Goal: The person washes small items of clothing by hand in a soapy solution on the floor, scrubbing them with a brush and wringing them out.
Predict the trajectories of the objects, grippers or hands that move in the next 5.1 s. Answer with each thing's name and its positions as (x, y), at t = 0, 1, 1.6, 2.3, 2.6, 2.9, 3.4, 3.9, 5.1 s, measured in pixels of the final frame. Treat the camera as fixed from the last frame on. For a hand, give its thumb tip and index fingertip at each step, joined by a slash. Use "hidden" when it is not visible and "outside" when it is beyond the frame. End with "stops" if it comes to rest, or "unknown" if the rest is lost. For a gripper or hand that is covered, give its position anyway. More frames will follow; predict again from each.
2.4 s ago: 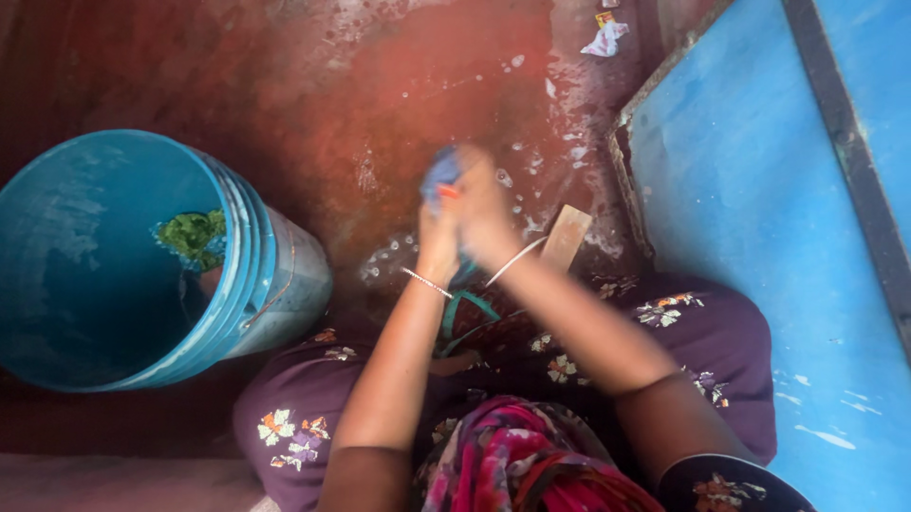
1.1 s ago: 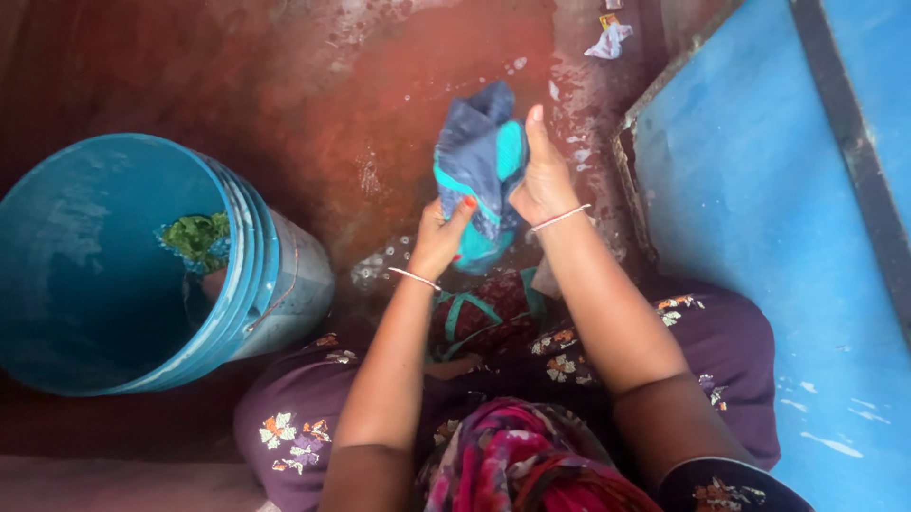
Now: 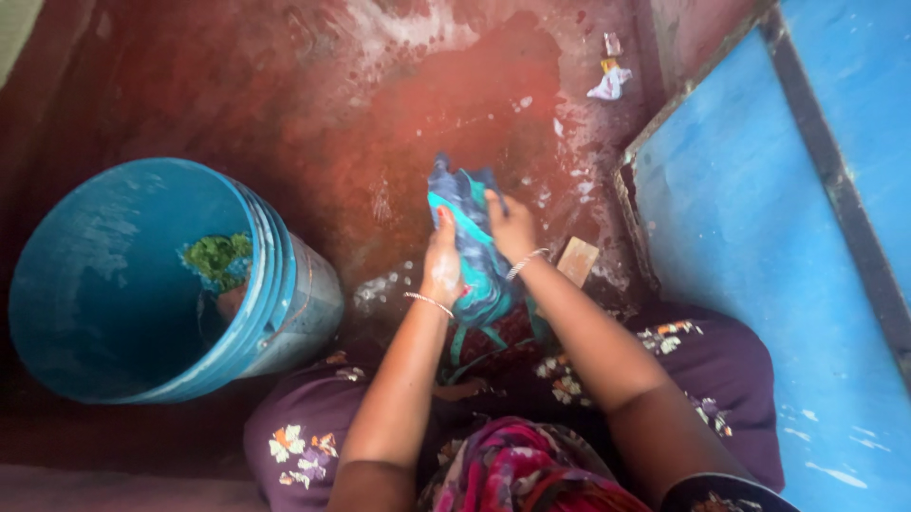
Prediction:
small blue and turquoise garment: (471, 239) (494, 208) (453, 234) (509, 208) (487, 214) (449, 240) (459, 206) (477, 233) (461, 227)
left hand: (438, 211)/(467, 212) (502, 243)/(496, 221) (421, 211)/(442, 228) (515, 249)/(501, 213) (466, 223)/(466, 218) (460, 221)/(450, 206) (444, 218)/(433, 207) (459, 221)/(459, 210) (441, 203)/(441, 211)
right hand: (486, 198)/(487, 213) (524, 179)/(504, 176) (460, 253)/(448, 244) (534, 179)/(511, 200) (464, 229)/(459, 231) (478, 223)/(469, 237) (446, 242)/(453, 223) (499, 206)/(474, 218) (474, 215)/(470, 214)

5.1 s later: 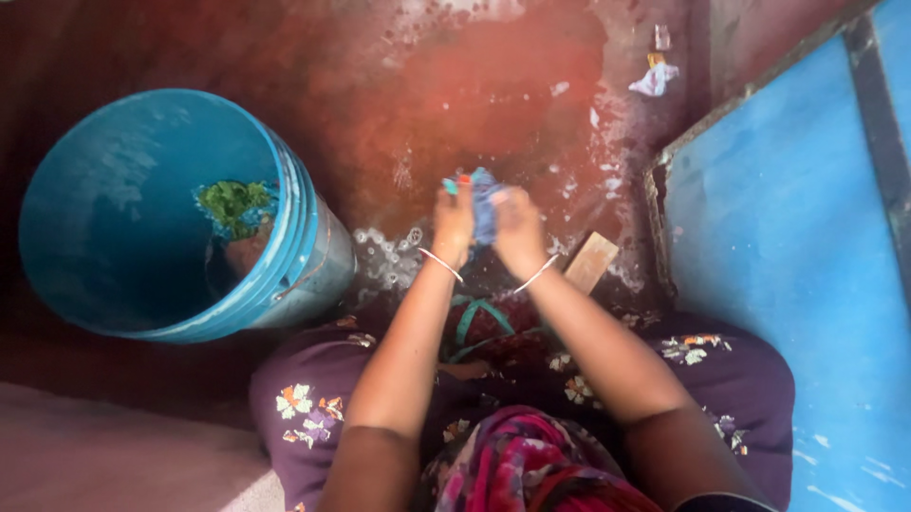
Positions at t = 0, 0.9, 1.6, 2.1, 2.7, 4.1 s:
small blue and turquoise garment: (481, 208) (506, 207) (512, 252) (514, 251) (490, 247) (504, 186)
left hand: (463, 180)/(461, 189) (452, 185)/(457, 170) (491, 204)/(501, 218) (495, 203)/(506, 209) (527, 202)/(523, 162) (491, 204)/(494, 194)
right hand: (497, 197)/(492, 195) (560, 154)/(552, 166) (513, 180)/(516, 208) (504, 185)/(501, 191) (547, 177)/(514, 163) (494, 206)/(492, 185)

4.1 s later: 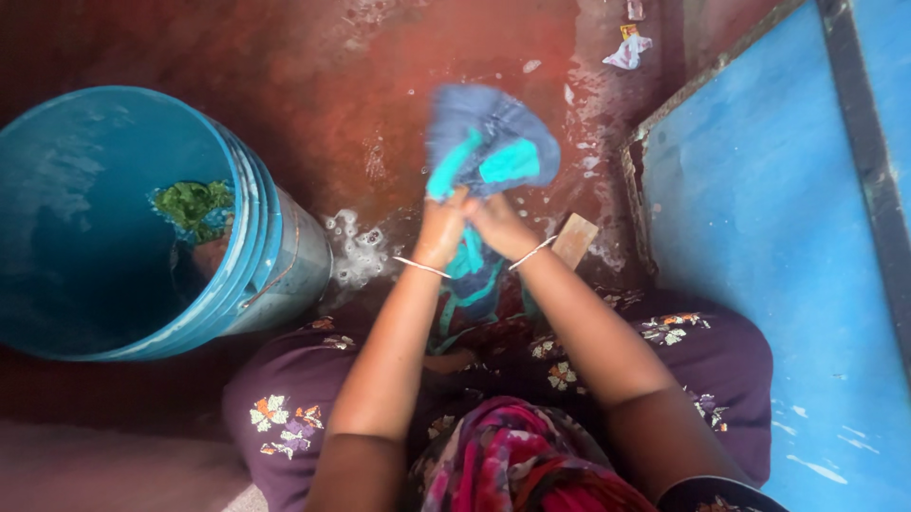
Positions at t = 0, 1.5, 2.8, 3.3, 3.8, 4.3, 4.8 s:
small blue and turquoise garment: (481, 171) (507, 173) (434, 196) (527, 173) (454, 203) (503, 155) (488, 186)
left hand: (468, 190)/(471, 179) (514, 227)/(512, 215) (469, 174)/(471, 178) (471, 181)/(509, 175) (430, 180)/(462, 174) (458, 183)/(482, 181) (462, 188)/(484, 199)
right hand: (471, 192)/(469, 170) (479, 174)/(489, 158) (442, 242)/(439, 220) (503, 170)/(511, 153) (455, 199)/(455, 194) (466, 194)/(470, 180) (469, 189)/(464, 193)

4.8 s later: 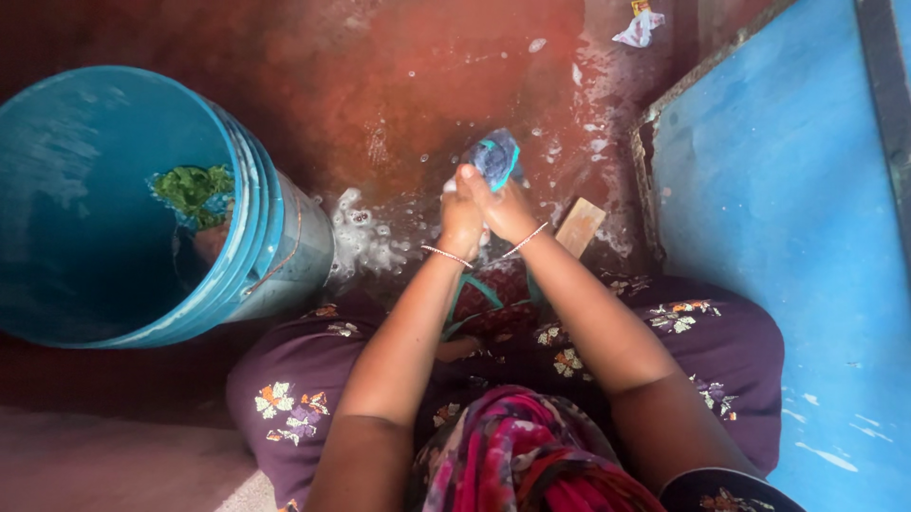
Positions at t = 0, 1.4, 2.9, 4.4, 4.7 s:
small blue and turquoise garment: (491, 168) (468, 176) (475, 160) (492, 236) (472, 235)
left hand: (464, 170)/(487, 181) (455, 155)/(459, 145) (434, 178)/(429, 146) (474, 178)/(486, 196) (451, 179)/(464, 196)
right hand: (471, 170)/(466, 175) (490, 158)/(486, 179) (525, 176)/(532, 141) (485, 160)/(487, 177) (467, 167)/(472, 182)

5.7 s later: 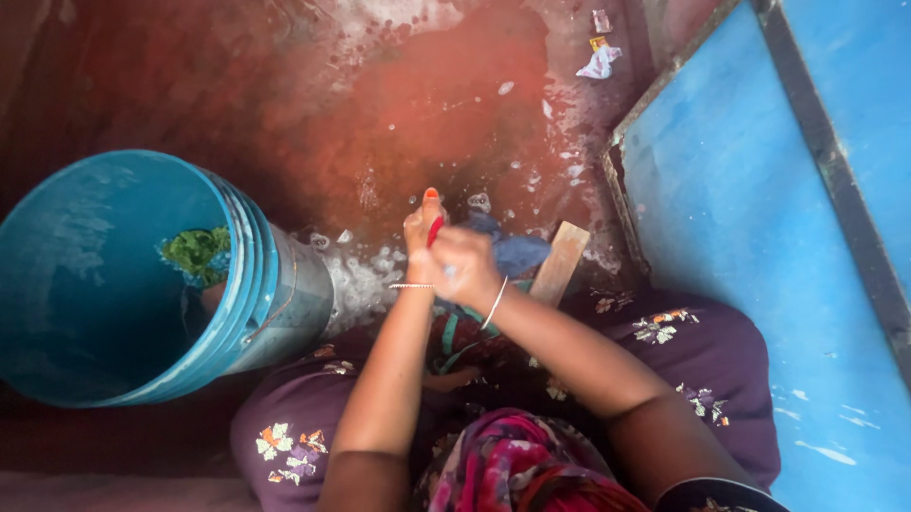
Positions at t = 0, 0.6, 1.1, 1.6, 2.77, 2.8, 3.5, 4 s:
small blue and turquoise garment: (491, 253) (471, 223) (465, 286) (473, 274) (502, 214) (503, 214) (491, 246) (479, 273)
left hand: (437, 196)/(442, 225) (460, 205)/(457, 200) (449, 199)/(461, 213) (447, 196)/(473, 217) (474, 241)/(439, 160) (468, 234)/(443, 166) (436, 193)/(449, 211) (450, 209)/(460, 223)
right hand: (427, 250)/(451, 260) (513, 152)/(498, 177) (441, 235)/(442, 238) (457, 206)/(466, 213) (499, 207)/(496, 165) (499, 207)/(497, 164) (425, 250)/(445, 256) (464, 201)/(464, 213)

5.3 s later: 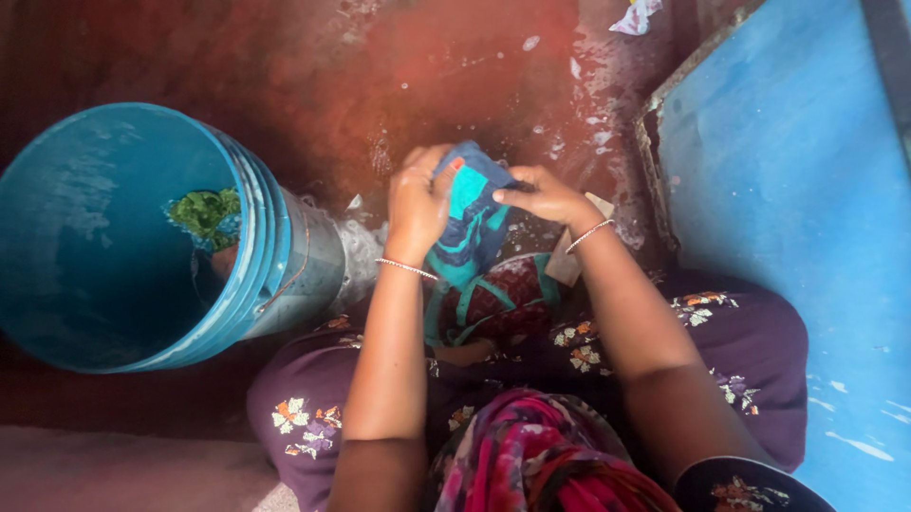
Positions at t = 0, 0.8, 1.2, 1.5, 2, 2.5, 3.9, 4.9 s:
small blue and turquoise garment: (468, 210) (510, 207) (509, 240) (493, 230) (508, 220) (474, 198) (467, 166) (497, 218)
left hand: (462, 163)/(457, 153) (442, 155)/(466, 186) (448, 170)/(466, 197) (444, 172)/(464, 192) (492, 197)/(482, 172) (450, 173)/(461, 158) (407, 166)/(430, 153) (460, 186)/(471, 180)
right hand: (496, 196)/(491, 186) (460, 215)/(465, 227) (471, 195)/(475, 212) (489, 153)/(489, 175) (510, 135)/(504, 154) (495, 204)/(491, 174) (538, 150)/(538, 128) (522, 154)/(514, 149)

